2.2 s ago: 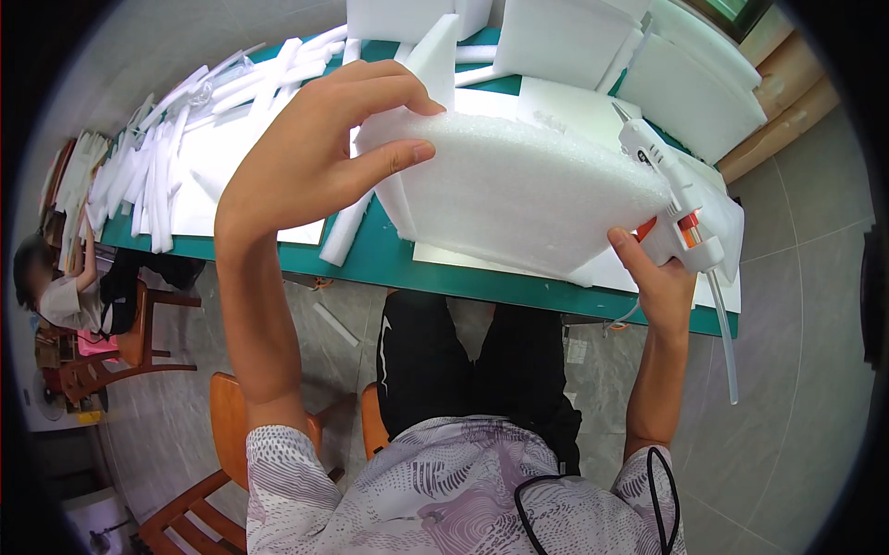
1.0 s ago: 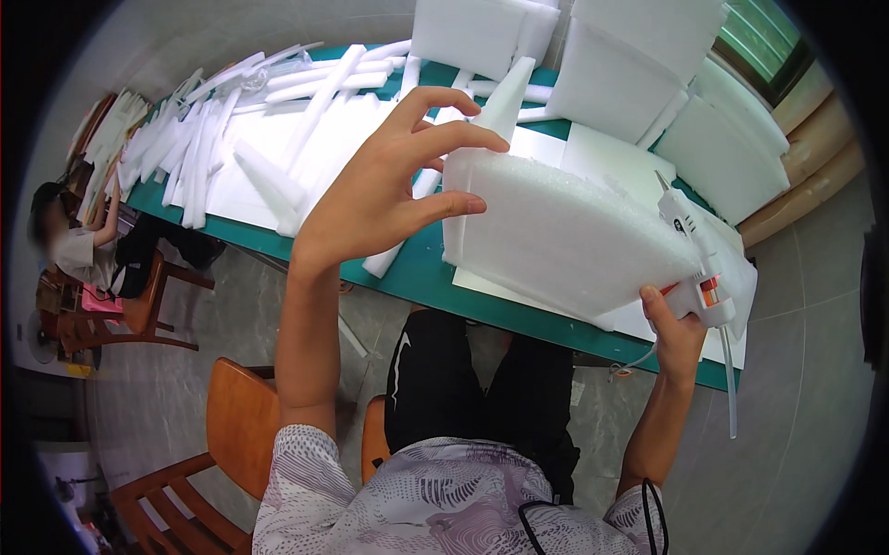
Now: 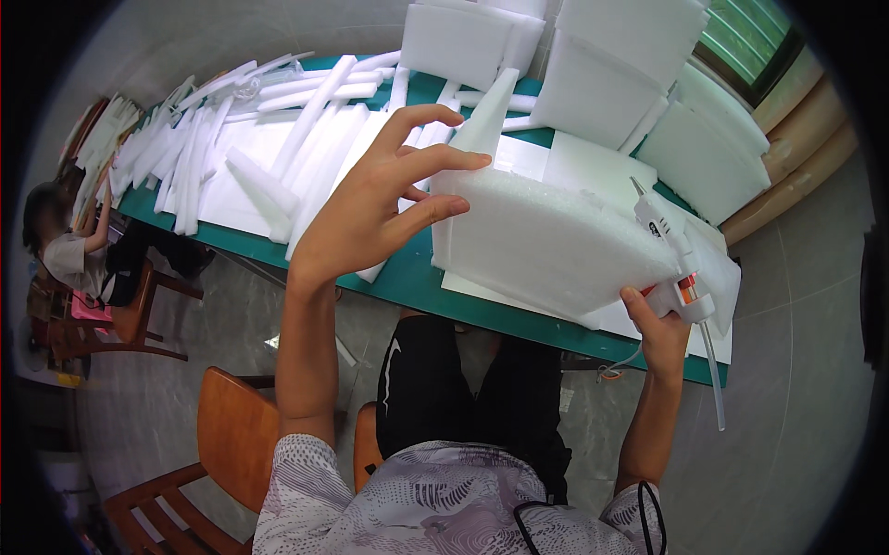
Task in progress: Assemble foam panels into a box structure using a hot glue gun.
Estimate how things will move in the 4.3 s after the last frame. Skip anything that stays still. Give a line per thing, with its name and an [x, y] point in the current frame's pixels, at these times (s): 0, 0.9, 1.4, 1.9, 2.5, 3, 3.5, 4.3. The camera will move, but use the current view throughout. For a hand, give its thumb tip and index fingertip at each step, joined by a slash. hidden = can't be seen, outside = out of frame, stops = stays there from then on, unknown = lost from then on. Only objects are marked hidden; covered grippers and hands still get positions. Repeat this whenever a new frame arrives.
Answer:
white hot glue gun: [675, 261] [757, 239] [608, 160] [587, 166] [585, 171] [582, 169] [588, 173] [612, 163]
left hand: [470, 208]/[486, 167] [463, 205]/[473, 132] [457, 207]/[457, 139] [454, 204]/[455, 138] [453, 204]/[456, 138] [451, 205]/[456, 137] [455, 206]/[458, 139] [449, 193]/[457, 138]
right hand: [621, 289]/[637, 272] [711, 272]/[716, 253] [596, 209]/[595, 188] [581, 215]/[583, 186] [576, 217]/[582, 182] [572, 212]/[581, 182] [578, 217]/[586, 181] [619, 198]/[598, 189]

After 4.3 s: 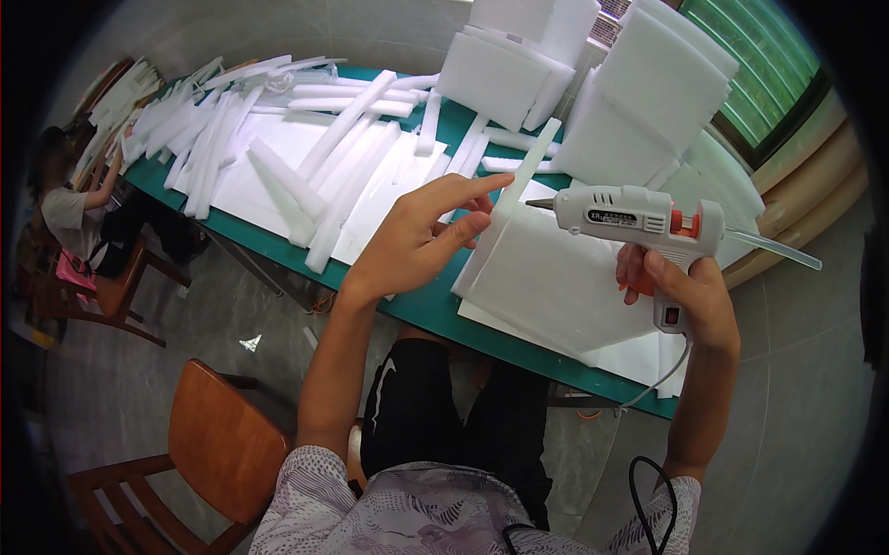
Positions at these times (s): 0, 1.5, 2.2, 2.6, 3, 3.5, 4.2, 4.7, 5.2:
white hot glue gun: [642, 222] [637, 214] [638, 215] [640, 214] [671, 206] [660, 197] stops
left hand: [495, 227]/[508, 177] [496, 224]/[500, 207] [491, 226]/[496, 204] [491, 226]/[494, 202] [490, 222]/[492, 206] [508, 239]/[502, 210] [510, 266]/[525, 213] [513, 270]/[531, 216] [514, 269]/[531, 216]
right hand: [648, 252]/[624, 242] [644, 245]/[622, 245] [646, 247]/[619, 240] [652, 244]/[621, 230] [682, 242]/[638, 219] [675, 228]/[633, 217] [677, 222]/[632, 219] [668, 220]/[626, 213] [674, 219]/[633, 225]

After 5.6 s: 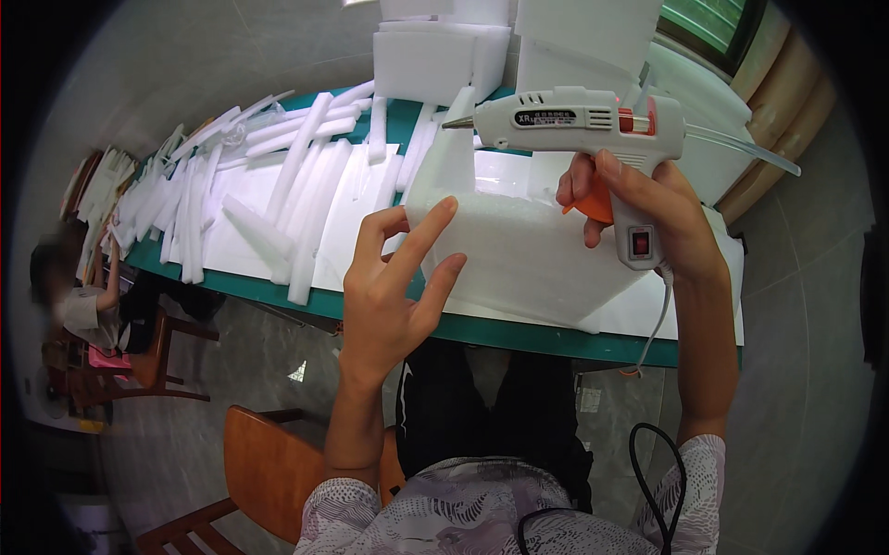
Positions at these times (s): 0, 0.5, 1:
white hot glue gun: [586, 128] [701, 110] [716, 272]
left hand: [458, 258]/[453, 202] [441, 252]/[442, 203] [425, 253]/[422, 203]
right hand: [605, 150]/[567, 169] [724, 143]/[673, 154] [710, 287]/[690, 282]

